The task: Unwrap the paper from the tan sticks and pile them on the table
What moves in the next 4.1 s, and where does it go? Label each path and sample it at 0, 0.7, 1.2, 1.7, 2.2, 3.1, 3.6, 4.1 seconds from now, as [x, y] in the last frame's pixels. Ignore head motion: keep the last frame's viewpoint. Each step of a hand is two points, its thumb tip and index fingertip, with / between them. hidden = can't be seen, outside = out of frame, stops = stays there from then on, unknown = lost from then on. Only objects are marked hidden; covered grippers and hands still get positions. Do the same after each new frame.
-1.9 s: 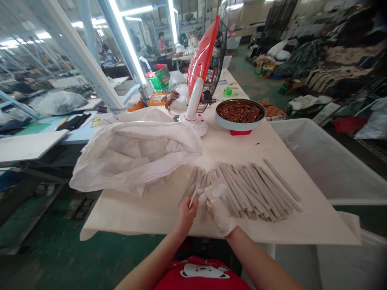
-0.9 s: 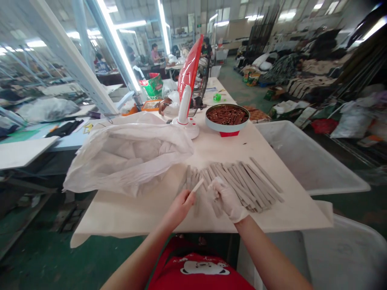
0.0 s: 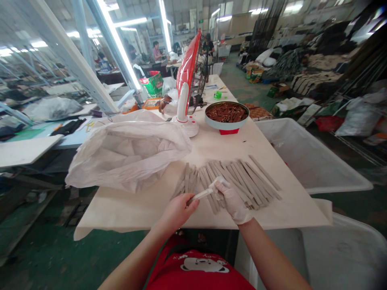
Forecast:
large bunch of tan sticks: [242, 184] [242, 184] [242, 184] [242, 184] [242, 184] [242, 184] [227, 175] [232, 175]
flat tan stick: [203, 194] [201, 189] [201, 177] hidden hidden hidden hidden hidden
crumpled white wrapping paper: [219, 184] [216, 186] [205, 179] [196, 174] [197, 182] [217, 189] hidden hidden
left hand: [197, 201]/[197, 203] [192, 202]/[192, 192] [184, 193]/[184, 200] [183, 183]/[185, 187] [193, 185]/[192, 190] [214, 192]/[210, 198] [208, 182]/[203, 183] [224, 168]/[220, 173]
right hand: [215, 182]/[215, 187] [204, 187]/[203, 188] [195, 180]/[190, 182] [200, 169]/[194, 171] [197, 177]/[192, 176] [213, 183]/[209, 176] [256, 162]/[253, 164] [243, 171]/[245, 173]

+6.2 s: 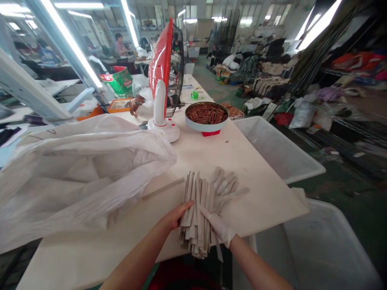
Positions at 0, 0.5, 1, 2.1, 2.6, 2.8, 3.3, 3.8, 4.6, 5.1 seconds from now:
large bunch of tan sticks: [197, 213] [166, 201] [165, 205] stops
flat tan stick: hidden hidden hidden hidden [235, 192] [240, 201] [206, 205] [202, 230] [228, 239] [229, 212]
left hand: [193, 203]/[197, 210] [155, 192]/[153, 190] [195, 227]/[198, 212] [232, 210]/[232, 208] [233, 209]/[234, 210] [239, 218]/[236, 222] [195, 234]/[196, 242] [183, 257]/[182, 241] unknown
right hand: [202, 207]/[198, 201] [169, 205]/[172, 195] [202, 209]/[200, 207] [244, 206]/[241, 211] [266, 209]/[257, 207] [259, 202]/[249, 199] [224, 205]/[225, 212] [233, 203]/[232, 210] [233, 204]/[225, 199] [245, 210]/[236, 216]

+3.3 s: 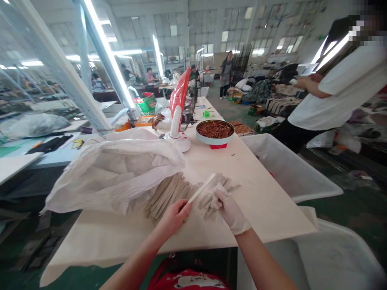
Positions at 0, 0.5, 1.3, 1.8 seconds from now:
flat tan stick: [201, 189] [196, 205] [212, 210] [220, 202]
left hand: [191, 205]/[192, 213] [182, 218]/[183, 213] unknown
right hand: [214, 191]/[215, 197] [220, 188]/[219, 195] [217, 187]/[214, 185] [232, 200]/[226, 206]

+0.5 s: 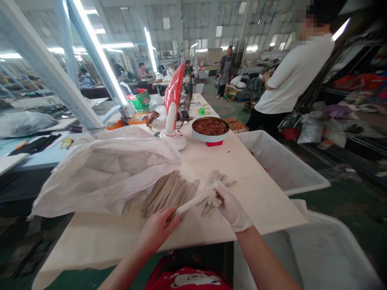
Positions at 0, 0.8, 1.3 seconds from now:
flat tan stick: [193, 202] [209, 206] [217, 198]
right hand: [216, 185]/[216, 192] [214, 184]/[211, 182] [228, 196]/[223, 202]

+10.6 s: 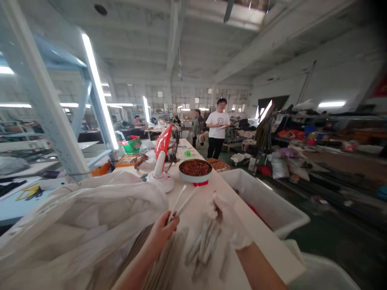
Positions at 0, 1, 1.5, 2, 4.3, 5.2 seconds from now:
handful of flat tan sticks: [179, 205] [192, 223] [188, 226] [185, 229] [109, 217] [99, 230]
left hand: [178, 218]/[177, 220] [184, 240]/[185, 229] unknown
right hand: [213, 198]/[210, 206] [213, 206]/[214, 218] [191, 229]/[190, 233] unknown

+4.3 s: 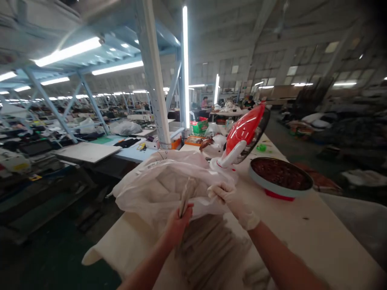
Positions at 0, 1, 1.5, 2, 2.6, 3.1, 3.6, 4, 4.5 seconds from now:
handful of flat tan sticks: [185, 201] [177, 212] [172, 219] [186, 247] [227, 269] [229, 267] [231, 265] [218, 258] [181, 243]

